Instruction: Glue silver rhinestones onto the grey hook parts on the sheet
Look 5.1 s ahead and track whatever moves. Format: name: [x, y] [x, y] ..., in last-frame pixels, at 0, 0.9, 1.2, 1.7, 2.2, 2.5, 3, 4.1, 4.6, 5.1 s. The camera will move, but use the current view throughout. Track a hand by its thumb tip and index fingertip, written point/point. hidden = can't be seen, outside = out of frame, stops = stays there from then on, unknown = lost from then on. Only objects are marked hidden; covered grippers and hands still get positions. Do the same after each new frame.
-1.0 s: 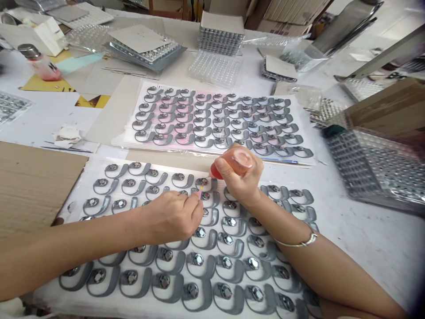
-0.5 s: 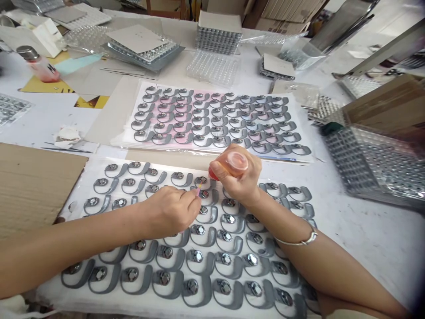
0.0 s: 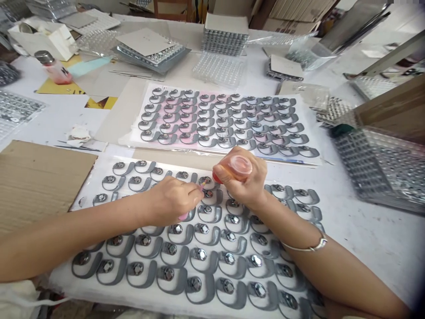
red glue squeeze bottle: [234, 168] [234, 167] [233, 167] [232, 166] [311, 105] [293, 142] [225, 178] stops
pink tweezers: [189, 207] [184, 197] [184, 193] [182, 190] [185, 195] [187, 189] [113, 123] [185, 151] [204, 169] [204, 172]
thin cotton swab: hidden hidden hidden hidden hidden hidden [122, 119] [196, 155] [212, 173] [210, 176]
left hand: [188, 198]/[199, 195] [195, 191]/[201, 192] [195, 189]/[199, 192] [195, 188]/[199, 190] [194, 191]/[198, 194] [197, 185]/[199, 185] [117, 125]/[116, 128] [181, 152]/[186, 154] [201, 170]/[204, 175] [196, 168]/[199, 175]
right hand: [213, 165]/[221, 170] [214, 163]/[222, 170] [214, 163]/[220, 171] [215, 162]/[217, 171] [342, 72]/[294, 104] [275, 143]/[281, 116] [224, 185]/[217, 164] [218, 184]/[222, 163] stops

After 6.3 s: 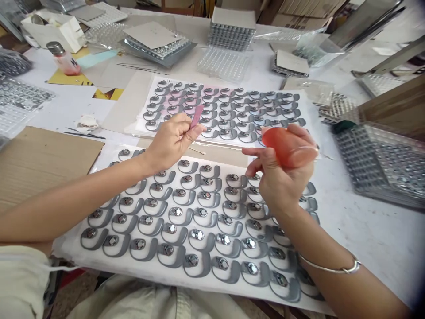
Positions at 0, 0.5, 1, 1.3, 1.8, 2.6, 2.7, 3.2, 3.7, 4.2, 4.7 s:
red glue squeeze bottle: [288, 147] [295, 137] [273, 152] [263, 152] [243, 164] [235, 167] [236, 167] [237, 167] stops
pink tweezers: [197, 118] [182, 171] [189, 205] [188, 210] [185, 223] [184, 226] stops
left hand: [203, 126]/[197, 141] [202, 176]/[202, 175] [196, 193]/[208, 196] [200, 195]/[208, 196] [203, 197]/[201, 200] stops
right hand: [262, 147]/[286, 128] [313, 124]/[279, 137] [270, 136]/[269, 145] [254, 139]/[255, 149] [227, 157]/[229, 166] [220, 160]/[223, 169] [220, 160]/[223, 169] [222, 161]/[224, 171] stops

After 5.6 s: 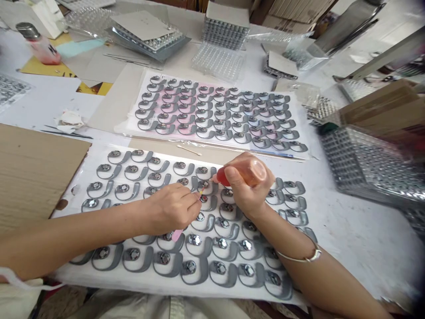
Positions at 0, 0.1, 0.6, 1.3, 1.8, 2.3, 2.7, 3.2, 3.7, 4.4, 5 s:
red glue squeeze bottle: [242, 173] [243, 172] [241, 171] [239, 172] [241, 175] [241, 176] [240, 179] [239, 181] stops
pink tweezers: [179, 232] [179, 232] [178, 232] [178, 232] [178, 220] [179, 198] [174, 191] [179, 196] [178, 190] stops
left hand: [199, 201]/[197, 204] [199, 201]/[197, 204] [199, 201]/[197, 204] [199, 200]/[196, 206] [193, 202]/[196, 206] [192, 192]/[199, 195] [191, 191]/[198, 192] [195, 193]/[201, 196] [193, 190]/[199, 196] stops
right hand: [225, 166]/[226, 174] [226, 166]/[228, 172] [224, 166]/[224, 173] [222, 166]/[224, 174] [221, 168]/[224, 176] [220, 171]/[225, 177] [218, 174]/[224, 178] [217, 176]/[223, 180] stops

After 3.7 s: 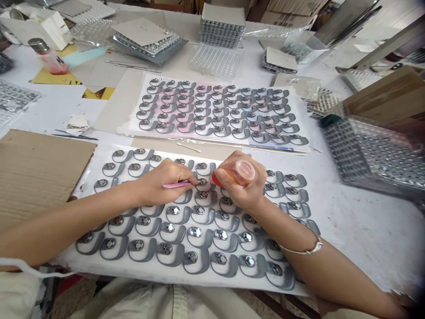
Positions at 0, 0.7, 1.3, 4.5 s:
red glue squeeze bottle: [234, 174] [235, 174] [234, 173] outside
pink tweezers: [178, 184] [178, 184] [178, 183] [23, 235]
left hand: [192, 184]/[198, 189] [191, 184]/[198, 188] [189, 183]/[197, 188] [71, 219]/[63, 207]
right hand: [214, 169]/[219, 173] [215, 169]/[220, 174] [215, 169]/[218, 174] outside

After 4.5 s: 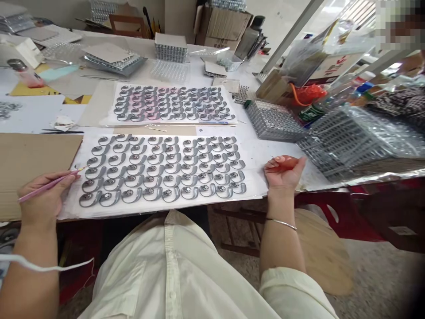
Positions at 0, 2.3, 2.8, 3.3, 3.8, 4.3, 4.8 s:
red glue squeeze bottle: [284, 163] [287, 162] [250, 191] [206, 225] [195, 226] [189, 225] [181, 227]
pink tweezers: [46, 186] hidden [30, 174] [51, 228] [42, 236] [16, 226] [40, 232]
left hand: [79, 176]/[71, 171] [160, 127]/[162, 128] [54, 170]/[52, 186] [64, 212]/[79, 222] [66, 227]/[78, 229] [41, 214]/[55, 215] [65, 224]/[76, 224]

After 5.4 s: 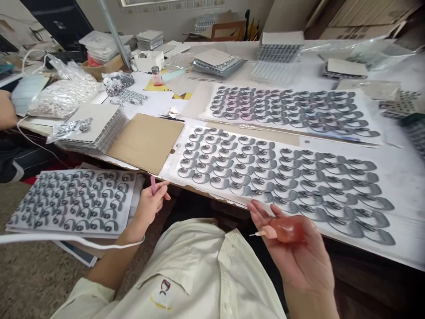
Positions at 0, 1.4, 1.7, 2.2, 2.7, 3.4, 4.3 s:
red glue squeeze bottle: [286, 230] [405, 301] outside outside outside outside [422, 271]
pink tweezers: [153, 184] [182, 186] [285, 201] [291, 216] [299, 233] [303, 227] [281, 180]
grey hook part: [284, 204] [284, 204] [284, 204] [293, 212] hidden hidden [297, 208]
left hand: [169, 184]/[169, 181] [191, 186]/[193, 180] [288, 204]/[286, 201] [293, 211]/[282, 210] [294, 209]/[286, 219] [305, 224]/[281, 212] [295, 184]/[308, 182]
right hand: [302, 212]/[276, 208] outside/[384, 267] outside outside outside/[423, 277] outside/[412, 265] outside/[401, 250]

